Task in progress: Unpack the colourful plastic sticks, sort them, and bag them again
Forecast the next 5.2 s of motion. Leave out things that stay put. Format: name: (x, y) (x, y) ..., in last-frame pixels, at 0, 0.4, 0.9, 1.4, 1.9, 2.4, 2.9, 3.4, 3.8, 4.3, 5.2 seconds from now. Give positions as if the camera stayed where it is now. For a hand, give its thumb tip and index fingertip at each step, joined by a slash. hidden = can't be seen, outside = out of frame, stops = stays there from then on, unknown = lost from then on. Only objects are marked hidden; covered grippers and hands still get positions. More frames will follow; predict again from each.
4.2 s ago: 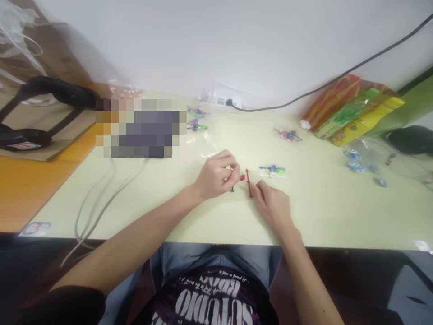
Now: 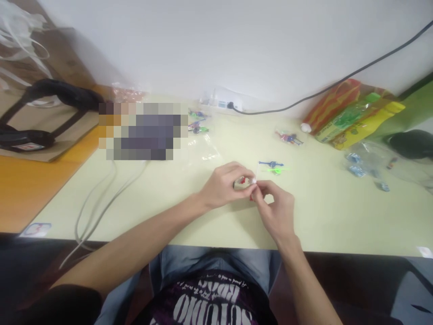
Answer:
white plastic stick: (255, 181) (281, 182) (267, 184) (264, 188) stops
green plastic stick: (277, 171) (277, 171) (277, 171) (278, 170) (276, 173) (284, 175) (270, 180) (265, 182) (267, 184) (271, 180) (268, 183)
left hand: (254, 186)/(255, 181) (251, 184)/(255, 180) (261, 183)/(260, 182) (252, 186)/(253, 186) (257, 188)/(262, 185) (259, 184)/(267, 177) (268, 189)/(268, 176) (265, 187)/(265, 180) (266, 190)/(263, 185) (272, 187)/(267, 183) (262, 183)/(268, 176)
right hand: (255, 188)/(251, 190) (284, 183)/(281, 188) (266, 191)/(270, 199) (280, 173)/(279, 167) (275, 177)/(272, 170) (286, 174)/(286, 174) (270, 193)/(270, 191) (266, 194)/(268, 188) (268, 193)/(264, 192) (272, 190)/(266, 192) (271, 189)/(275, 202)

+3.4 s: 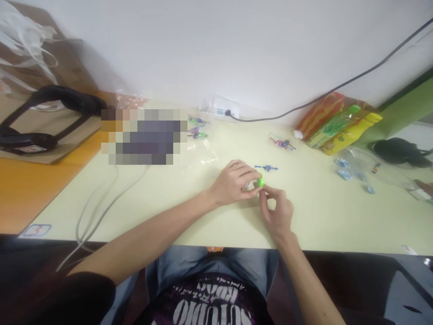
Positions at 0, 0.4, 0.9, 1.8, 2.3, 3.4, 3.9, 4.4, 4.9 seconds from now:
green plastic stick: (260, 182) (262, 185) (266, 181) (263, 185) (271, 187) (263, 191) stops
blue plastic stick: (267, 168) (267, 168) (267, 168) (267, 168) (267, 168) (267, 168) (276, 161) (268, 176) (262, 173)
small blue plastic clip: (267, 168) (267, 168) (267, 168) (267, 168) (267, 168) (268, 168) (276, 162) (267, 177) (264, 175)
left hand: (261, 188)/(260, 182) (262, 191)/(259, 187) (267, 188)/(262, 184) (258, 185)/(263, 179) (266, 184)/(268, 182) (261, 187)/(260, 182) (263, 178)/(266, 168) (270, 184)/(265, 176) (263, 181)/(259, 180)
right hand: (262, 194)/(263, 189) (264, 194)/(260, 193) (267, 191)/(262, 193) (266, 191)/(270, 203) (273, 192)/(272, 193) (276, 169)/(273, 163) (281, 171)/(278, 171) (268, 183)/(266, 180) (267, 182)/(265, 183)

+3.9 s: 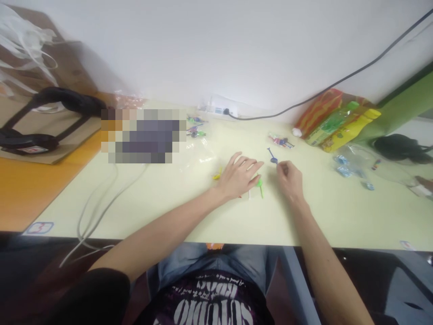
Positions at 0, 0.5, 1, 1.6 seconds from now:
blue plastic stick: (273, 159) (264, 173) (259, 170) (303, 161)
small blue plastic clip: (274, 160) (264, 175) (260, 173) (258, 164)
left hand: (260, 176)/(264, 166) (267, 182)/(263, 174) (261, 178)/(256, 178) (259, 170)/(257, 171)
right hand: (279, 169)/(276, 169) (266, 181)/(263, 178) (264, 179)/(262, 181) (297, 176)/(298, 186)

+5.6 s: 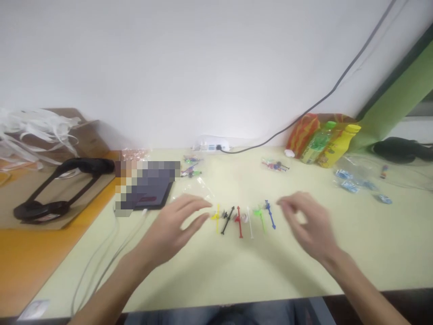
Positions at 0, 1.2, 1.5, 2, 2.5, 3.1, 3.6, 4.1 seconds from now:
yellow plastic stick: (218, 218) (217, 222) (208, 220) (209, 222) (214, 218) (206, 221) (206, 222) (209, 217)
left hand: (194, 224)/(201, 214) (217, 219)/(219, 221) (212, 217)/(214, 219) (211, 214)/(209, 219) (212, 216)/(212, 217) (206, 217)/(210, 218) (206, 216)/(209, 216) (212, 211)/(212, 211)

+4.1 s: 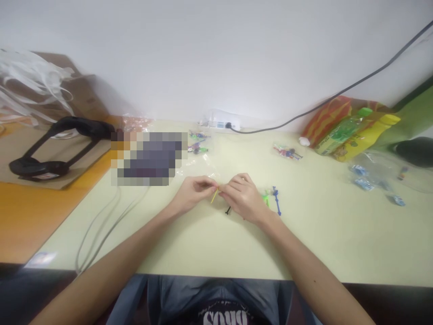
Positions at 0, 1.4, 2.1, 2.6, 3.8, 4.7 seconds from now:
left hand: (218, 189)/(218, 189) (217, 188)/(218, 180) (217, 189)/(218, 183) (217, 189)/(218, 182) (214, 188)/(216, 180) (213, 192)/(216, 187)
right hand: (221, 193)/(220, 193) (225, 190)/(219, 190) (227, 187)/(222, 190) (225, 188)/(219, 188) (222, 189)/(216, 190) (252, 177)/(244, 176)

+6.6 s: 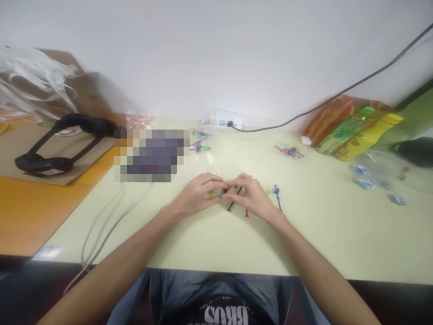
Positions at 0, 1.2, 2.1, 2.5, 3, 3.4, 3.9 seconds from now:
black plastic stick: (234, 200) (226, 196) (223, 193) (221, 196) (220, 195) (220, 194) (223, 201)
small black plastic clip: (224, 190) (220, 181) (222, 185) (223, 187) (222, 185) (223, 186) (224, 190)
left hand: (222, 196)/(228, 188) (220, 187)/(221, 179) (221, 188)/(224, 183) (222, 190)/(224, 186) (221, 188)/(223, 182) (222, 189)/(224, 185) (222, 193)/(225, 189)
right hand: (222, 196)/(220, 190) (240, 190)/(228, 195) (239, 189)/(223, 191) (237, 189)/(224, 192) (236, 189)/(223, 192) (236, 188)/(224, 192) (232, 190)/(227, 191)

